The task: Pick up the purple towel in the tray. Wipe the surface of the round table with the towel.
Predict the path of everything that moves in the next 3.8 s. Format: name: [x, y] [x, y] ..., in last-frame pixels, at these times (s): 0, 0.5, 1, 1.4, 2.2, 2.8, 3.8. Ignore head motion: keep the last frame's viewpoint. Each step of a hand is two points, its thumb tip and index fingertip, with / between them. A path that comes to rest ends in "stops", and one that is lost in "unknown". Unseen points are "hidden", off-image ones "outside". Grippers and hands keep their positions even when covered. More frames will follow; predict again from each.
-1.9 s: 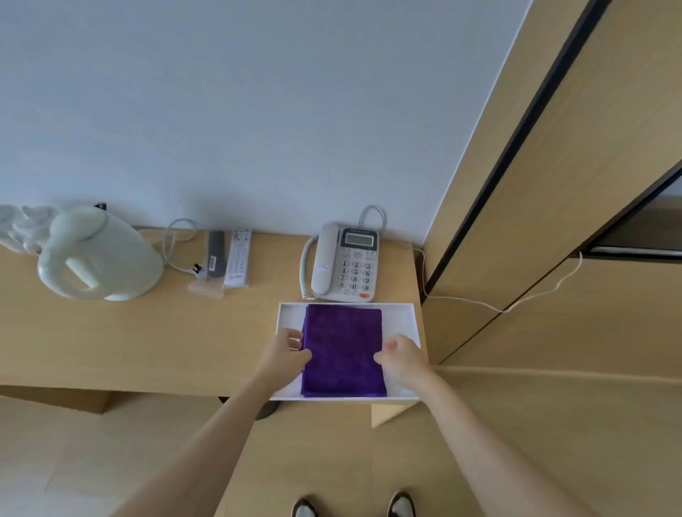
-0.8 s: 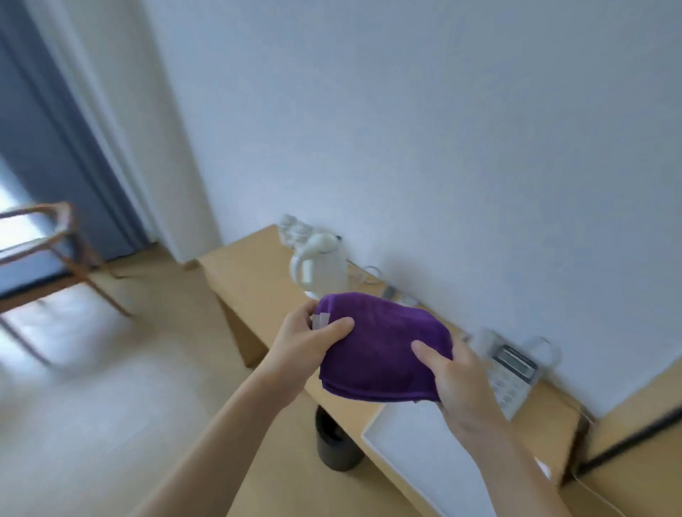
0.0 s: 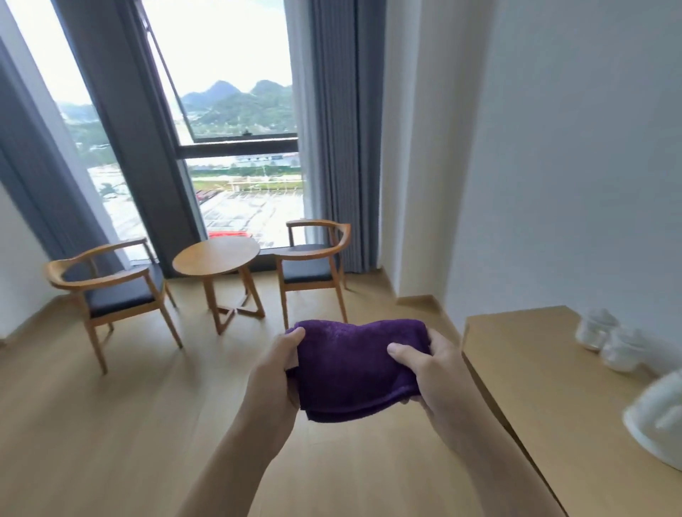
purple towel: [354, 368] [280, 279] [205, 241] [202, 210] [192, 211] [189, 209] [208, 256]
left hand: [304, 334]/[322, 333] [242, 277]/[252, 268] [182, 259]/[184, 257] [192, 202]/[186, 192] [186, 209]/[183, 207] [185, 219]/[186, 215] [192, 261]/[190, 261]
right hand: [391, 351]/[389, 339] [305, 266]/[300, 262] [208, 216]/[203, 211] [190, 202]/[184, 193] [194, 205]/[194, 201] [198, 210]/[196, 208] [194, 258]/[194, 254]

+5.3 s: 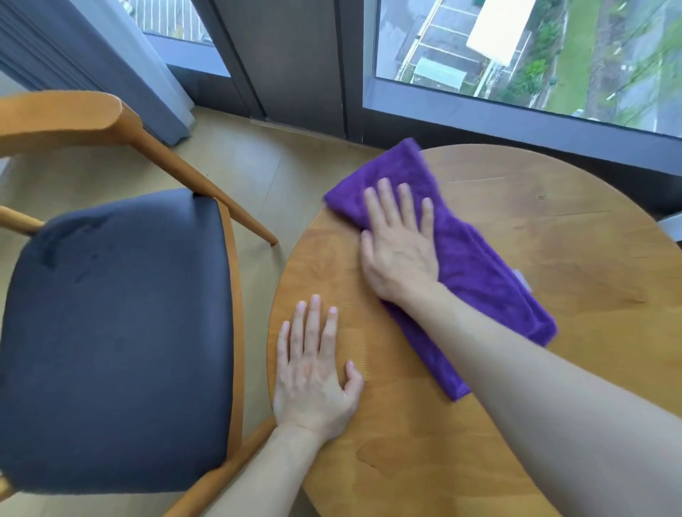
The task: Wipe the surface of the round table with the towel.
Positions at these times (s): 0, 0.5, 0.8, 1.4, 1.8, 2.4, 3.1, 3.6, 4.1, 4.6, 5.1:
purple towel: [442, 261] [504, 253] [460, 253] [502, 253] [466, 259] [514, 269] [569, 255] [602, 301] [583, 284] [604, 272] [609, 279]
left hand: [349, 363]/[329, 307] [417, 312]/[399, 249] [416, 311]/[394, 259] [412, 312]/[396, 257] [409, 314]/[393, 261] [410, 311]/[395, 259] [405, 309]/[392, 257] [453, 300]/[429, 242] [498, 331]/[470, 275] [487, 328]/[464, 275] [486, 329]/[462, 277]
right hand: [367, 232]/[372, 190] [442, 211]/[453, 169] [395, 245]/[379, 210] [455, 241]/[446, 199] [408, 254]/[399, 211] [468, 268]/[453, 222] [516, 208]/[537, 170] [535, 284]/[533, 236] [518, 264]/[517, 219] [536, 241]/[555, 198] [554, 228]/[578, 190]

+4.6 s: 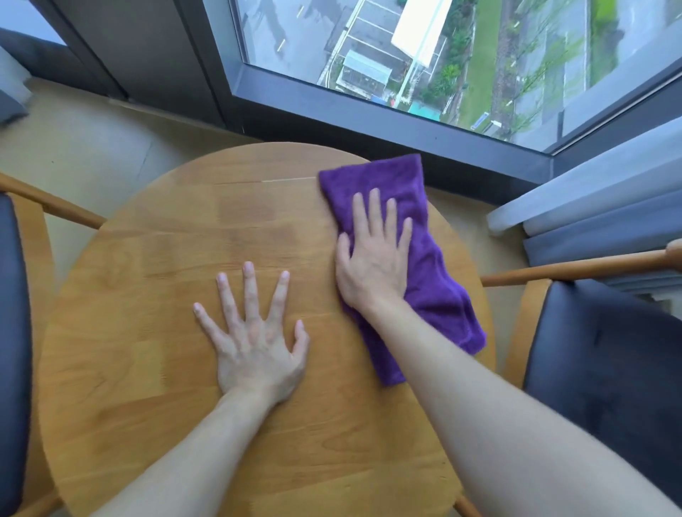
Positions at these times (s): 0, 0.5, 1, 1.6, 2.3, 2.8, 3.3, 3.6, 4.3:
purple towel: [400, 264] [408, 270] [428, 281] [432, 291] [419, 290] [450, 332] [428, 385] [445, 346] [421, 379]
left hand: [297, 324]/[280, 274] [298, 326]/[279, 275] [300, 326]/[279, 273] [299, 325]/[279, 273] [302, 327]/[280, 273] [327, 436]/[329, 309] [324, 440]/[330, 309] stops
right hand: [344, 237]/[361, 197] [362, 224]/[384, 189] [381, 240]/[399, 202] [386, 247]/[410, 209] [373, 253]/[392, 213] [412, 288]/[435, 250] [377, 366]/[392, 313] [401, 290]/[426, 252] [359, 377]/[370, 323]

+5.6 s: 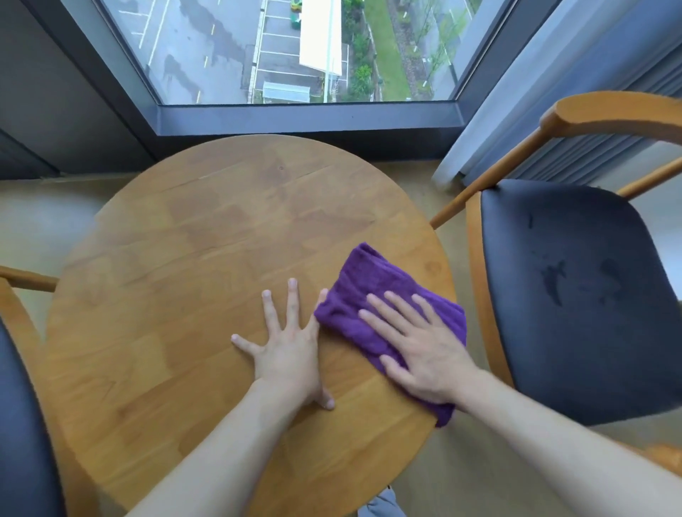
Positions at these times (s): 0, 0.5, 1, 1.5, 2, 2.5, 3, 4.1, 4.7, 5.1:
purple towel: [396, 325] [388, 336] [405, 340] [408, 342] [423, 347] [429, 327] [405, 350] [386, 376] [318, 419] [282, 427]
left hand: [337, 407]/[323, 290] [335, 407]/[322, 298] [336, 403]/[321, 285] [336, 406]/[323, 286] [342, 438]/[322, 341] [332, 472]/[321, 351] [328, 475]/[323, 351] [330, 477]/[324, 352] outside/[227, 402] outside/[223, 403]
right hand: [385, 359]/[367, 311] [343, 357]/[343, 306] [364, 333]/[378, 286] [363, 331]/[385, 287] [388, 345]/[411, 304] [411, 358]/[417, 308] [394, 382]/[396, 328] [391, 412]/[381, 361] [306, 468]/[300, 407] [254, 469]/[246, 405]

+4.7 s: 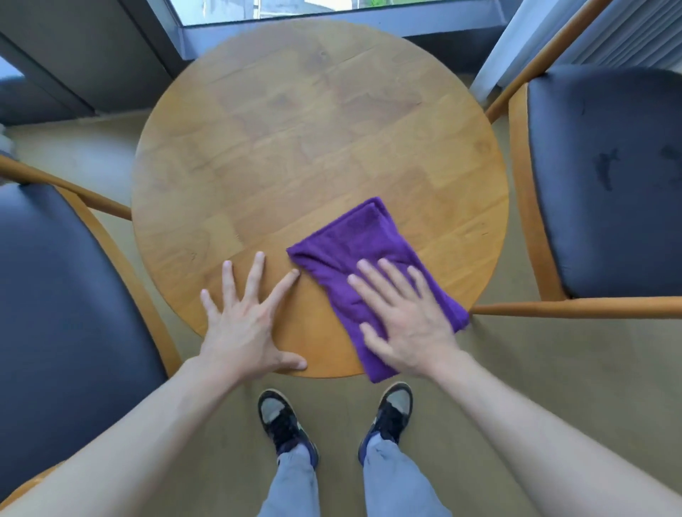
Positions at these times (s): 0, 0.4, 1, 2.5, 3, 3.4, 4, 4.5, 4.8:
purple towel: [375, 286] [344, 290] [369, 288] [261, 308] [249, 293] [247, 283] [229, 279] [233, 284] [217, 282]
left hand: [310, 366]/[296, 265] [309, 363]/[290, 273] [311, 364]/[295, 269] [226, 326]/[185, 236] [220, 315]/[177, 235] [215, 336]/[176, 236] [202, 327]/[161, 230] [191, 295]/[156, 222] [206, 284]/[152, 205]
right hand: [367, 326]/[359, 276] [323, 324]/[311, 272] [361, 318]/[352, 266] [237, 347]/[219, 294] [211, 296]/[208, 245] [227, 290]/[222, 237] [205, 288]/[198, 235] [207, 290]/[192, 244] [212, 283]/[181, 257]

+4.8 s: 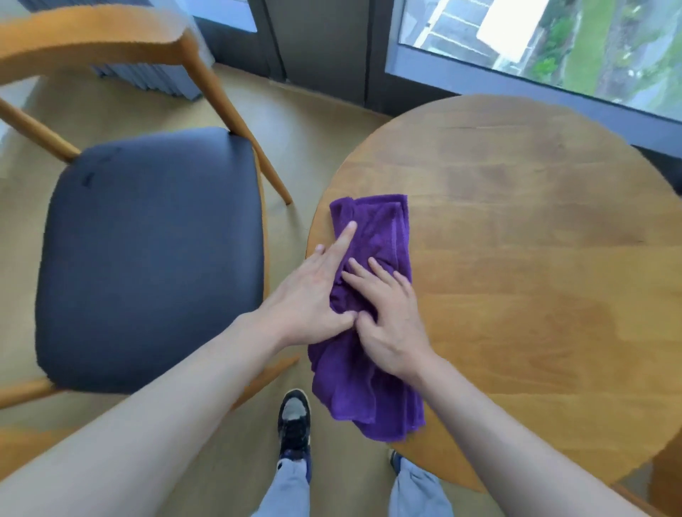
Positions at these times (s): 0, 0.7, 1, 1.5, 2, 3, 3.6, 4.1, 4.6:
purple towel: [368, 318] [346, 255] [352, 310] [351, 247] [358, 237] [377, 219] [397, 199] [401, 229] [402, 263]
left hand: [358, 314]/[355, 223] [370, 243]/[344, 206] [374, 309]/[348, 269] [374, 234]/[353, 197] [385, 240]/[378, 202] [404, 199]/[386, 153] [431, 185]/[419, 141] [433, 225]/[429, 178] [433, 269]/[431, 223]
right hand: [362, 315]/[343, 273] [413, 249]/[407, 204] [414, 246]/[409, 202] [413, 247]/[406, 203] [415, 246]/[410, 203] [448, 221]/[452, 174] [451, 223]/[452, 177] [450, 221]/[451, 179] [457, 217]/[457, 176]

